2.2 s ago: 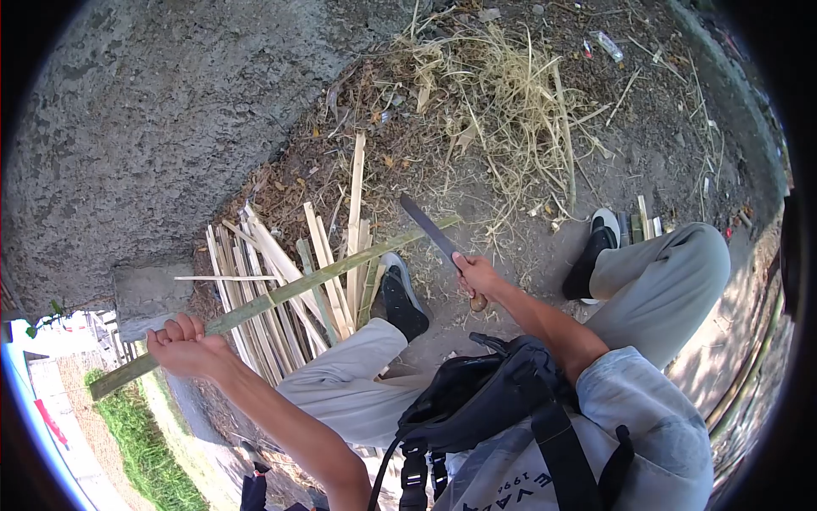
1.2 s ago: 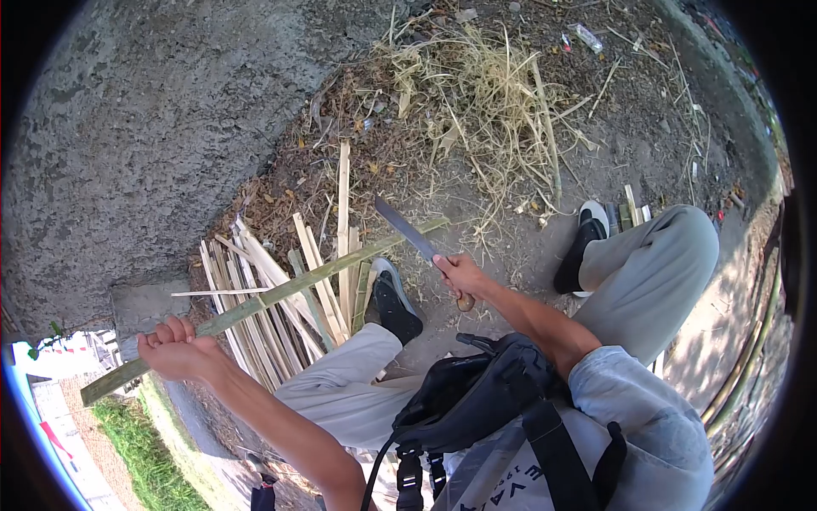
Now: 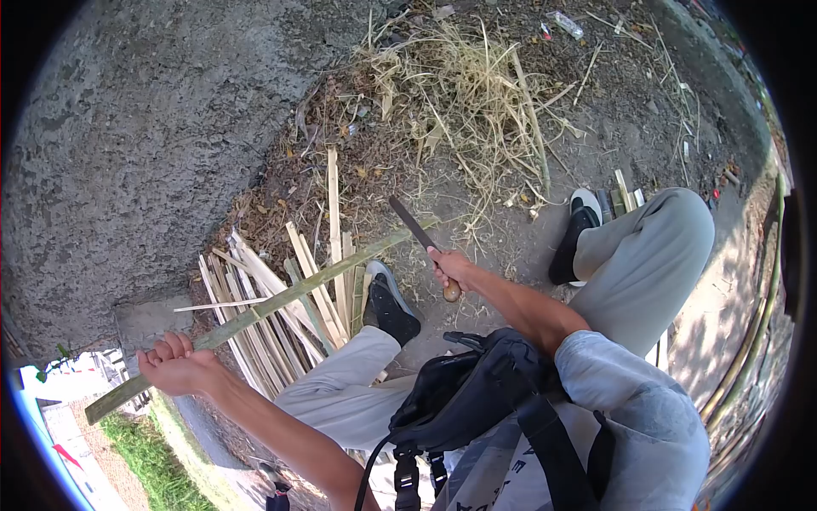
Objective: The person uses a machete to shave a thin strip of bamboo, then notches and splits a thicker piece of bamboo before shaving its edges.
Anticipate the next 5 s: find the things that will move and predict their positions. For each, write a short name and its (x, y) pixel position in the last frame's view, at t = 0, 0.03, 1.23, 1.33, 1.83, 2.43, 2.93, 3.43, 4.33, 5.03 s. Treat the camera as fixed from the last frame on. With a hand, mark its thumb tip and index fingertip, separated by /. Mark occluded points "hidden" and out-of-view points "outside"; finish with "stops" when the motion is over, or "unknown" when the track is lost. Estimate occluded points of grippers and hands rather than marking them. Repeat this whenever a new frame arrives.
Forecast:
machete with wooden handle: (424, 239) (411, 243) (420, 236) (426, 235) (412, 241) (418, 239) (364, 274) (396, 287) (440, 248) (398, 268)
long bamboo strip, green on one side: (272, 304) (273, 305) (267, 317) (268, 318) (265, 321) (268, 322) (249, 341) (275, 376) (265, 356) (265, 329)
left hand: (139, 355)/(161, 368) (140, 356)/(161, 369) (140, 366)/(169, 386) (140, 368)/(171, 388) (143, 369)/(173, 388) (150, 374)/(176, 389) (154, 405)/(177, 399) (218, 489)/(214, 445) (184, 437)/(198, 423) (151, 383)/(178, 392)
right hand: (424, 251)/(435, 269) (419, 254)/(432, 271) (427, 246)/(434, 264) (436, 243)/(445, 260) (425, 246)/(434, 265) (430, 247)/(441, 265) (380, 288)/(382, 272) (422, 295)/(436, 303) (447, 267)/(460, 280) (410, 284)/(426, 293)

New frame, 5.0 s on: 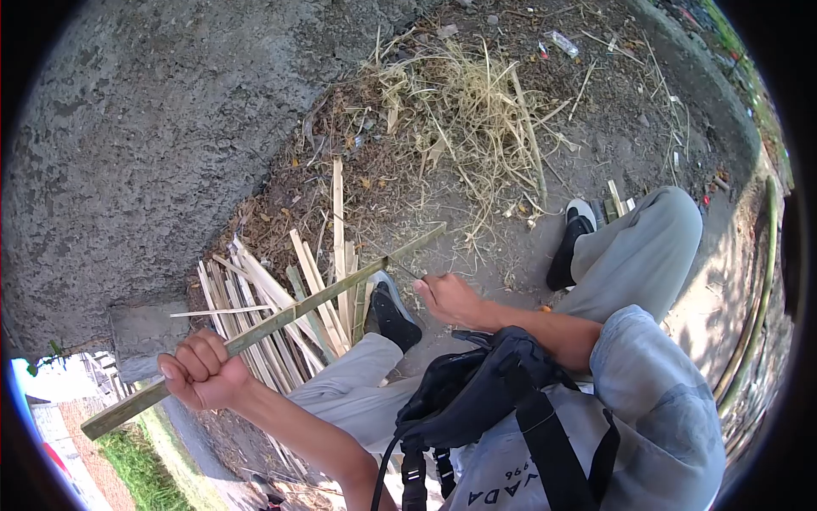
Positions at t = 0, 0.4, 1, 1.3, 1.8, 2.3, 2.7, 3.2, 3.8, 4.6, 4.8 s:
machete with wooden handle: (406, 270) (395, 279) (420, 266) (407, 262) (398, 244) (382, 258) (381, 241) (366, 256) (430, 232) (423, 240) (399, 227)
long bamboo strip, green on one side: (283, 317) (298, 315) (288, 306) (281, 303) (271, 260) (304, 279) (299, 291) (300, 295) (318, 289) (308, 282) (301, 279)
left hand: (161, 365)/(188, 380) (161, 367)/(190, 384) (156, 345)/(183, 375) (162, 333)/(184, 359) (180, 267)/(189, 248) (179, 326)/(213, 301) (178, 357)/(220, 339) (185, 366)/(227, 351) (191, 353)/(230, 345) (171, 334)/(211, 341) (173, 325)/(215, 331)
right hand: (419, 284)/(432, 294) (414, 283)/(426, 292) (437, 278)/(448, 289) (420, 272)/(436, 281) (426, 264)/(443, 284) (420, 266)/(436, 284) (412, 254)/(427, 272) (400, 267)/(414, 279) (433, 245)/(451, 268) (428, 254)/(443, 273) (415, 243)/(429, 265)

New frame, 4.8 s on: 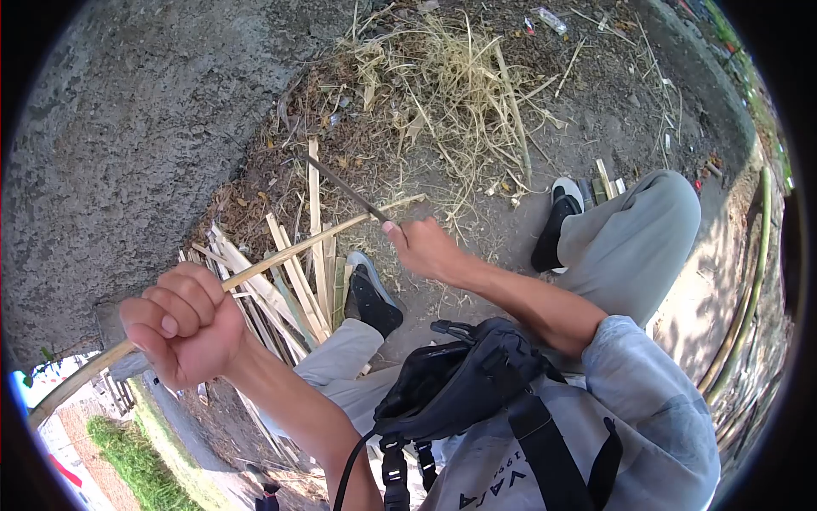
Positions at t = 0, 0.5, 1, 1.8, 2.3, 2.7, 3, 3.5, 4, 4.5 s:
machete with wooden handle: (370, 208) (356, 214) (354, 219) (422, 214) (314, 243) (325, 230) (342, 230) (348, 227) (324, 255) (375, 226)
long bamboo strip, green on one side: (250, 272) (253, 264) (256, 256) (240, 258) (249, 240) (246, 245) (241, 250) (237, 260) (244, 265) (240, 268)
left hand: (121, 331)/(166, 334) (119, 327)/(163, 329) (114, 310)/(152, 320) (115, 298)/(151, 315) (101, 254)/(146, 268) (100, 260)/(155, 280) (101, 265)/(149, 294) (100, 270)/(153, 294) (106, 285)/(158, 310) (111, 288)/(158, 311)
right hand: (388, 225)/(405, 248) (373, 226)/(387, 247) (378, 229)/(388, 245) (437, 229)/(446, 244) (349, 262)/(364, 267) (364, 252)/(378, 258) (376, 255)/(391, 268) (367, 246)/(385, 256) (363, 266)/(381, 274) (390, 251)/(407, 256)

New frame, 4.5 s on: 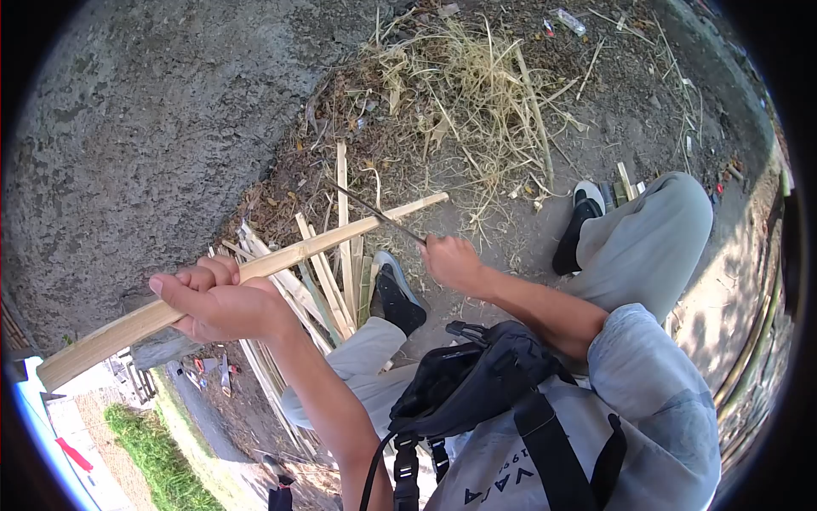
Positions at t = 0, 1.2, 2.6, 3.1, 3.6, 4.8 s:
machete with wooden handle: (398, 227) (446, 222) (446, 220) (428, 221) (419, 223) (467, 215)
long bamboo strip, green on one side: (271, 263) (281, 251) (281, 246) (281, 246) (276, 246) (263, 316)
left hand: (151, 277)/(194, 299) (147, 264)/(191, 290) (151, 263)/(187, 286) (152, 262)/(189, 288) (148, 258)/(190, 283) (173, 347)/(168, 331)
right hand: (412, 251)/(428, 256) (456, 244)/(464, 247) (456, 245)/(461, 248) (438, 245)/(444, 246) (437, 242)/(441, 242) (484, 241)/(487, 242)

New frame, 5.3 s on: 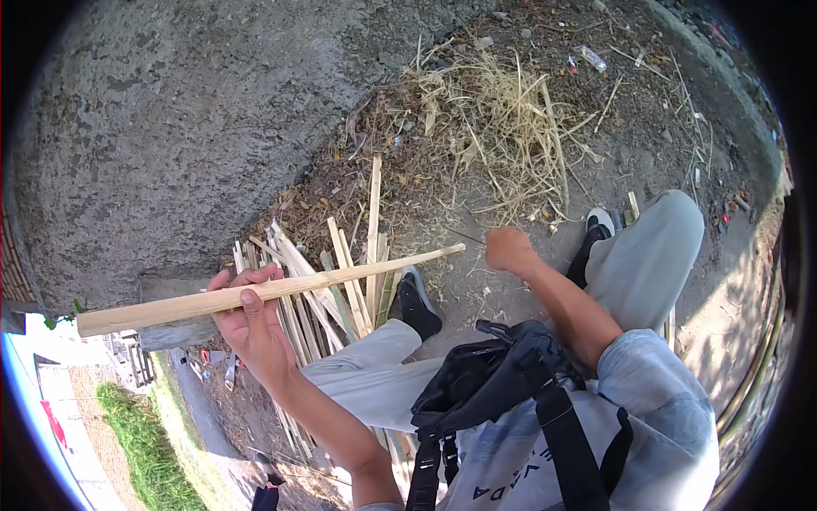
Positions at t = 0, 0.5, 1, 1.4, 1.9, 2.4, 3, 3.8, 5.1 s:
machete with wooden handle: (475, 240) (433, 161) (447, 154) (445, 159) (453, 157) (463, 159) (466, 159) (659, 136) (627, 159)
long bamboo strip, green on one side: (294, 285) (291, 245) (347, 173) (352, 172) (363, 164) (374, 154) (371, 148) (606, 118) (519, 172)
left hand: (247, 293)/(228, 272) (241, 256)/(232, 219) (330, 169)/(326, 135) (338, 166)/(329, 130) (364, 166)/(338, 126) (390, 153)/(342, 119) (378, 149)/(334, 121) (402, 242)/(398, 244) (367, 254)/(381, 251)
right hand: (495, 250)/(499, 248) (440, 243)/(473, 225) (444, 242)/(479, 236) (447, 244)/(479, 235) (447, 251)/(482, 232) (460, 241)/(484, 227) (455, 238)/(481, 225) (614, 100)/(628, 127) (603, 121)/(595, 123)

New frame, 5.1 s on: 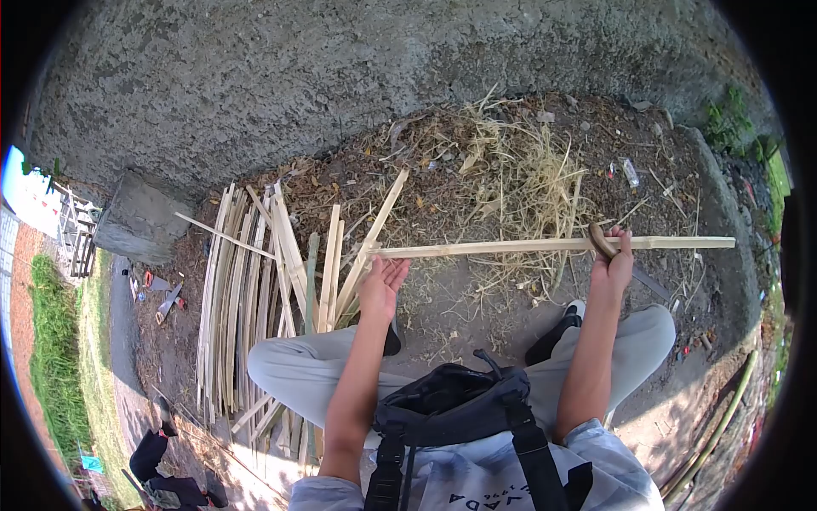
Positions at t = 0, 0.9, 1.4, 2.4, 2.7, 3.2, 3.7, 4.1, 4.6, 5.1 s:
machete with wooden handle: (634, 270) (627, 271) (622, 268) (611, 273) (611, 272) (618, 272) (634, 272) (625, 269) (617, 265) (618, 267)
long bamboo strip, green on one side: (549, 244) (550, 251) (550, 253) (532, 256) (532, 258) (540, 262) (559, 241) (549, 243) (547, 244) (561, 250)
left hand: (379, 255)/(392, 258) (388, 261)/(394, 266) (391, 266)/(390, 271) (379, 265)/(379, 264) (379, 267)/(382, 268) (384, 276)/(388, 275) (345, 280)/(347, 272) (435, 275)/(435, 271) (437, 263)/(427, 247) (421, 270)/(429, 263)
right hand: (630, 232)/(622, 231) (634, 243)/(626, 240) (634, 246)/(625, 240) (620, 254)/(612, 249) (620, 256)/(613, 251) (628, 259)/(623, 256) (644, 263)/(637, 258) (635, 252)/(628, 247) (629, 244)/(621, 240) (617, 238)/(609, 234)

